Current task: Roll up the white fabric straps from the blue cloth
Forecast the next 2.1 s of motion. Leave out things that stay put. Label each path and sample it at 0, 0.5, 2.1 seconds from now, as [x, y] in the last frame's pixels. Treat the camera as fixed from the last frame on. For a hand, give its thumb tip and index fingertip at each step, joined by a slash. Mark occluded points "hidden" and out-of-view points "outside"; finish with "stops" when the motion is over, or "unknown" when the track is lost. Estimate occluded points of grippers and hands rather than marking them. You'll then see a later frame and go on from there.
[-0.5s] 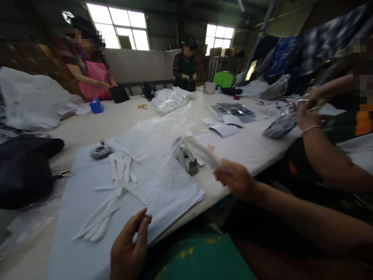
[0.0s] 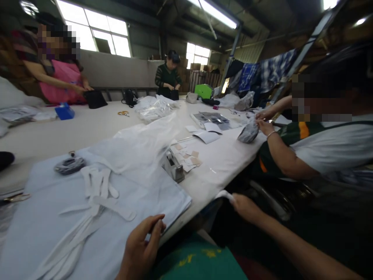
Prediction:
bunch of white fabric straps: [225, 195] hidden [180, 159]
left hand: [162, 228]/[165, 221] [156, 225]/[158, 217] [141, 147]/[142, 152]

